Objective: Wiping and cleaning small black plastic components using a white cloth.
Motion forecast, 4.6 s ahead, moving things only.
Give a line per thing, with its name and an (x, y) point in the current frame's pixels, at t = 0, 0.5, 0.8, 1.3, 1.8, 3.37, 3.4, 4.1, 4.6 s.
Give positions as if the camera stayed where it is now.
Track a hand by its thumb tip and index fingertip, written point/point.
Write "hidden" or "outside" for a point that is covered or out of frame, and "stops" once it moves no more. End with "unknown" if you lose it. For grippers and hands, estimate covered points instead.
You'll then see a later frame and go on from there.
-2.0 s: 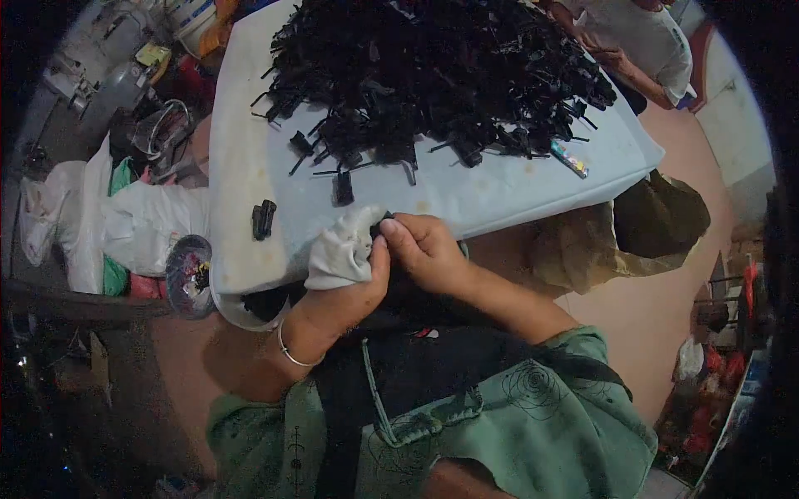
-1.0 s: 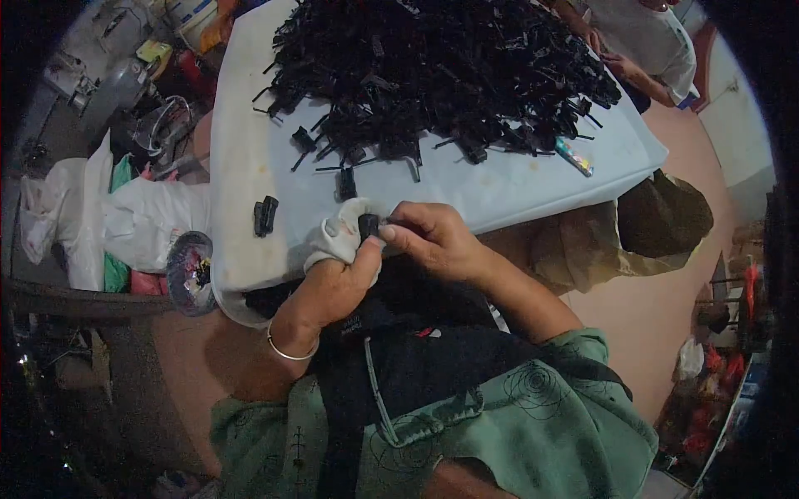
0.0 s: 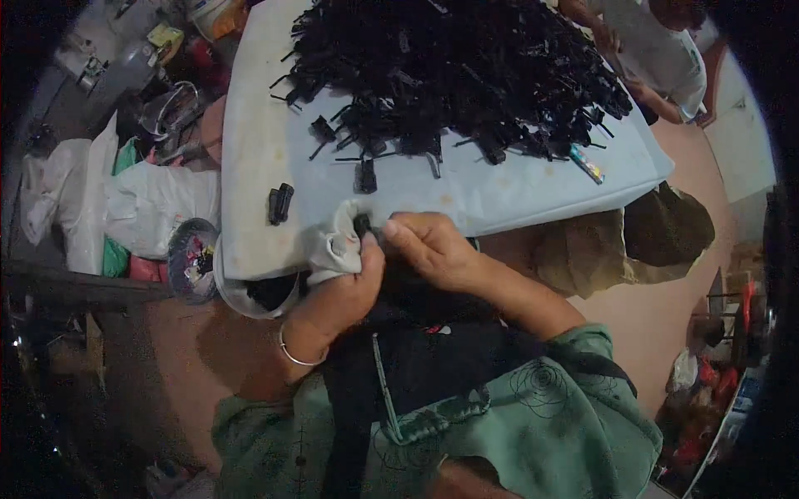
white cloth: (336, 246) (312, 214) (357, 229) (348, 227) (358, 244) (292, 212) (301, 214) (369, 217) (367, 236)
small black plastic component: (363, 226) (300, 185) stops
small black plastic component: (367, 176) (388, 186) (398, 237) (398, 216) (402, 223) hidden hidden (295, 186) (295, 186)
small black plastic component: hidden hidden hidden hidden hidden (445, 178) (448, 181) (419, 204) (410, 214)
left hand: (363, 241)/(354, 215) (350, 204)/(355, 175) (397, 246)/(405, 216) (389, 226)/(386, 203) (397, 237)/(396, 217) (324, 192)/(320, 162) (338, 201)/(333, 172) (408, 214)/(406, 193) (405, 226)/(406, 203)
right hand: (380, 230)/(394, 240) (392, 204)/(408, 187) (417, 253)/(425, 235) (402, 265)/(408, 235) (401, 231)/(410, 238) (438, 180)/(452, 182) (437, 187)/(450, 190) (416, 213)/(434, 213) (409, 218)/(415, 229)

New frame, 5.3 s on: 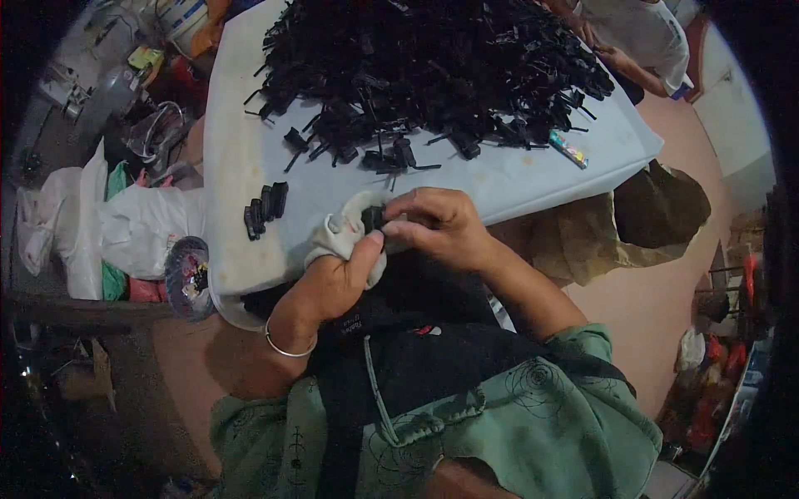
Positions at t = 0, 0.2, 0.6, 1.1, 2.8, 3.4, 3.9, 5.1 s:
white cloth: (341, 235) (337, 232) (342, 248) (295, 228) (320, 218) (349, 240) (285, 213) (341, 241)
small black plastic component: (373, 220) (367, 221) (371, 228) hidden (293, 195) stops
small black plastic component: (404, 152) (404, 152) (404, 152) (404, 152) (351, 201) (379, 221) (313, 202) (251, 221)
small black plastic component: (380, 162) (380, 162) (380, 162) (380, 162) (380, 162) (380, 162) (380, 162) (382, 218)
left hand: (371, 234)/(377, 222) (373, 234)/(374, 221) (371, 259)/(369, 246) (321, 216)/(327, 194) (356, 210)/(355, 192) (381, 237)/(384, 216) (317, 212)/(321, 184) (380, 232)/(379, 206)
right hand: (392, 226)/(393, 214) (390, 225)/(400, 231) (373, 234)/(384, 248) (402, 202)/(408, 198) (396, 231)/(398, 219) (386, 226)/(394, 244) (416, 167)/(420, 155) (386, 222)/(395, 238)

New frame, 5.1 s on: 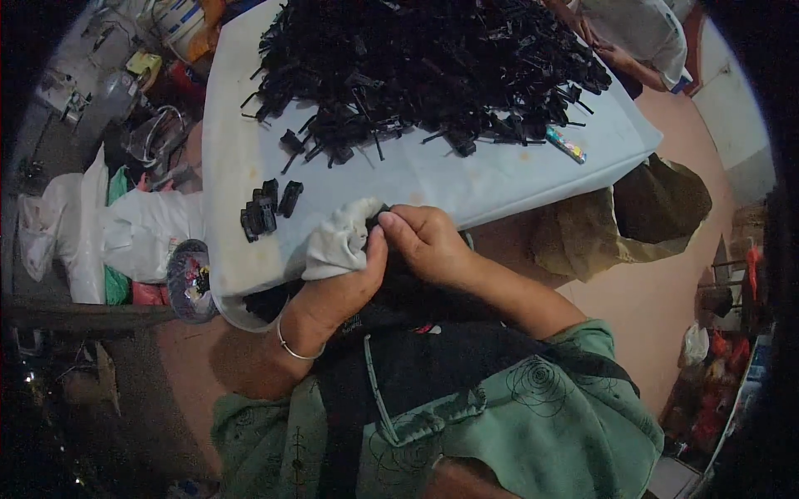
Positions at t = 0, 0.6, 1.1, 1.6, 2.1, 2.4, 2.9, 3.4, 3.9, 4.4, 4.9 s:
white cloth: (338, 242) (338, 235) (336, 238) (281, 225) (340, 213) (338, 224) (333, 225) (345, 238) (343, 236) (335, 232) (270, 213)
small black plastic component: (377, 218) (370, 219) (366, 219) (316, 207) (271, 195) (271, 195) (271, 195) (271, 195) (271, 195) (271, 195) hidden
small black plastic component: hidden hidden hidden hidden (386, 201) (380, 206) (367, 212) (382, 228) (377, 224) (359, 213) hidden
left hand: (376, 232)/(376, 207) (365, 229)/(371, 210) (367, 238)/(366, 209) (313, 200)/(309, 173) (384, 213)/(381, 196) (381, 222)/(379, 201) (375, 222)/(369, 200) (372, 234)/(379, 218) (380, 236)/(386, 216) (367, 234)/(362, 208) (299, 196)/(303, 178)
right hand: (382, 222)/(392, 238) (391, 231)/(389, 214) (374, 226)/(387, 237) (404, 180)/(413, 176) (394, 222)/(404, 225) (386, 217)/(397, 227) (383, 215)/(382, 227) (401, 231)/(399, 219) (393, 230)/(396, 230) (367, 221)/(378, 229) (391, 169)/(399, 159)

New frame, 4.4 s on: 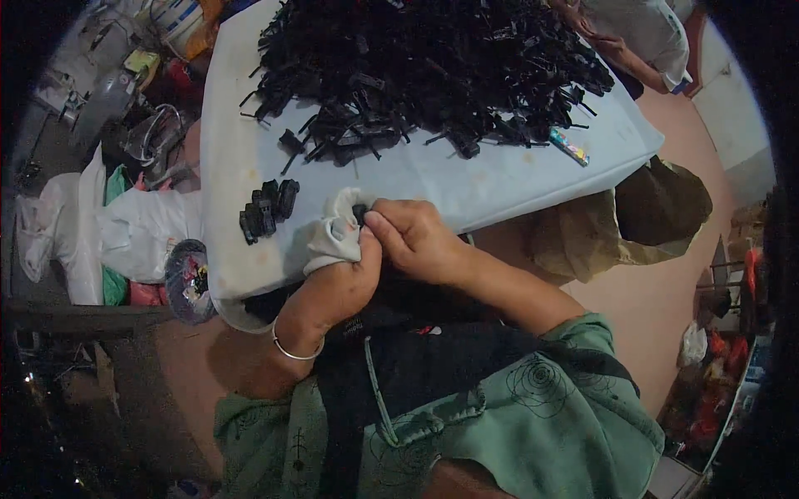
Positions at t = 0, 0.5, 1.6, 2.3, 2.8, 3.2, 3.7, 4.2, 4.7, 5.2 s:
white cloth: (336, 233) (269, 214) (334, 221) (326, 212) (343, 230) (300, 228) (281, 207) (316, 194) (334, 224) (333, 228)
small black plastic component: (361, 215) hidden (300, 211) (300, 211) (300, 211) hidden hidden hidden hidden hidden
small black plastic component: hidden hidden (384, 201) (354, 195) (378, 213) hidden hidden hidden (293, 232) (293, 232)
small black plastic component: hidden hidden (354, 161) (354, 161) (354, 161) (354, 161) (354, 161) (369, 167) (385, 214) (375, 208)
left hand: (369, 236)/(364, 209) (299, 196)/(303, 178) (387, 219)/(383, 196) (360, 208)/(356, 185) (376, 228)/(373, 205) (330, 212)/(332, 192) (312, 187)/(313, 176) (348, 182)/(341, 167) (356, 205)/(368, 200) (379, 230)/(377, 205)
right hand: (369, 222)/(380, 230) (392, 169)/(401, 159) (392, 206)/(403, 216) (402, 220)/(396, 204) (389, 223)/(397, 228) (373, 186)/(380, 178) (395, 185)/(396, 176) (378, 194)/(382, 169) (404, 215)/(393, 200) (383, 215)/(399, 215)

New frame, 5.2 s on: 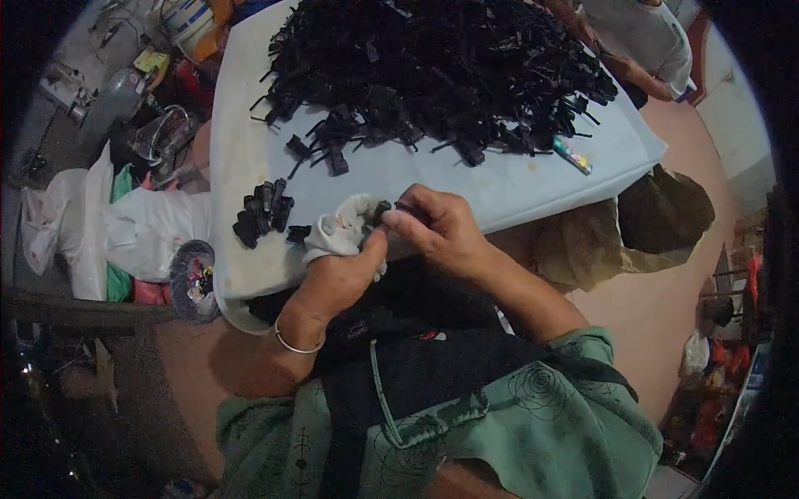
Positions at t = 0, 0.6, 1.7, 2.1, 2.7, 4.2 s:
white cloth: (340, 232) (342, 240) (340, 228) (349, 240) (266, 224) (343, 232)
small black plastic component: (381, 213) (383, 217) (368, 221) (378, 223) hidden (257, 158)
small black plastic component: (337, 161) (337, 161) (337, 161) (337, 161) hidden (374, 225)
left hand: (384, 234)/(383, 211) (386, 234)/(379, 206) (372, 233)/(372, 207) (377, 249)/(376, 227) (296, 215)/(299, 197) (381, 236)/(386, 212)
right hand: (389, 220)/(405, 220) (389, 216)/(393, 236) (390, 236)/(403, 241) (382, 235)/(385, 247) (337, 174)/(361, 162) (380, 251)/(386, 231)

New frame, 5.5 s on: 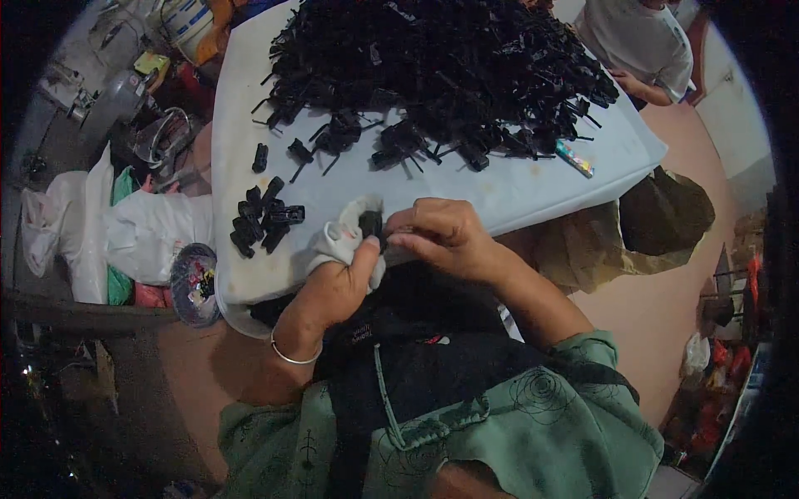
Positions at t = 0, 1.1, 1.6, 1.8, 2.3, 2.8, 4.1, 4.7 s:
white cloth: (341, 240) (241, 172) (292, 215) (301, 235) (313, 231) (313, 248) (320, 242) (262, 221)
small black plastic component: (371, 226) hidden (240, 186) stops
small black plastic component: (301, 152) (301, 151) (331, 184) (344, 206) (352, 223) (347, 225) (340, 229) hidden
left hand: (367, 240)/(369, 215) (269, 164)/(265, 154) (325, 202)/(311, 180) (346, 220)/(330, 195) (354, 241)/(351, 217) (354, 241)/(350, 224) (345, 240)/(345, 228) (297, 202)/(294, 170)
right hand: (399, 239)/(397, 225) (320, 157)/(327, 151) (373, 209)/(372, 200) (384, 232)/(377, 221) (369, 234)/(381, 227) (355, 232)/(367, 236) (352, 234)/(364, 241) (372, 162)/(380, 155)

